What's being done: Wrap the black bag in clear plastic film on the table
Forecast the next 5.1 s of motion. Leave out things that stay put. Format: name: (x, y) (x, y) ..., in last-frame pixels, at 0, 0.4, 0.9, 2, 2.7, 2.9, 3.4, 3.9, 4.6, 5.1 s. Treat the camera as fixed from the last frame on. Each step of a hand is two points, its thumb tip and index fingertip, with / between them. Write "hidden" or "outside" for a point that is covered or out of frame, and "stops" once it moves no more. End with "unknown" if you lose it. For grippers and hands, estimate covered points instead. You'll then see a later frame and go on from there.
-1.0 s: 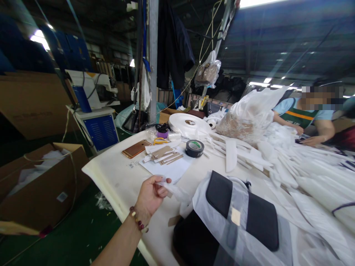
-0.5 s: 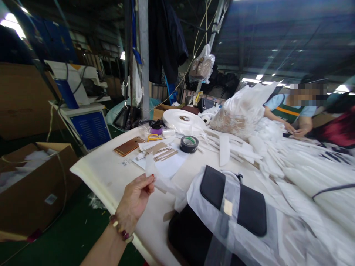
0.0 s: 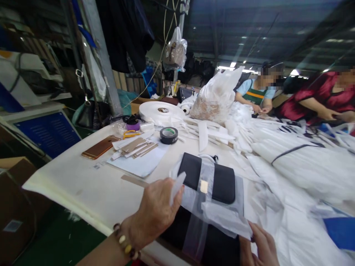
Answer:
translucent plastic film strip: (208, 210) (222, 219) (223, 219) (219, 221) (220, 214) (212, 210) (206, 210) (204, 208) (189, 202) (185, 198)
left hand: (179, 189)/(178, 197) (197, 210)/(202, 220) (194, 208)/(200, 219) (196, 206)/(200, 216) (211, 218)/(215, 223) (212, 222)/(216, 225) (214, 238)/(219, 231) (217, 243)/(223, 230) (218, 241)/(218, 232) (216, 241)/(217, 236)
right hand: (241, 232)/(242, 221) (262, 233)/(252, 227) (299, 244)/(282, 238) (236, 229)/(231, 206) (228, 212)/(218, 205) (231, 236)/(219, 206) (219, 217)/(215, 213) (211, 216)/(216, 222) (191, 201)/(201, 214) (189, 200)/(194, 209)

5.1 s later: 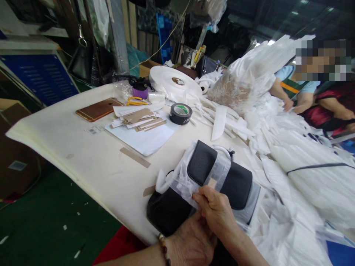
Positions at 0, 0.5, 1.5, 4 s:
translucent plastic film strip: (189, 188) (191, 191) (188, 182) (196, 194)
left hand: (213, 236)/(214, 231) (189, 206)/(188, 199) (194, 215)/(196, 192) (197, 217)/(196, 192)
right hand: (196, 195)/(201, 206) (194, 194)/(199, 203) (197, 189)/(193, 194) unknown

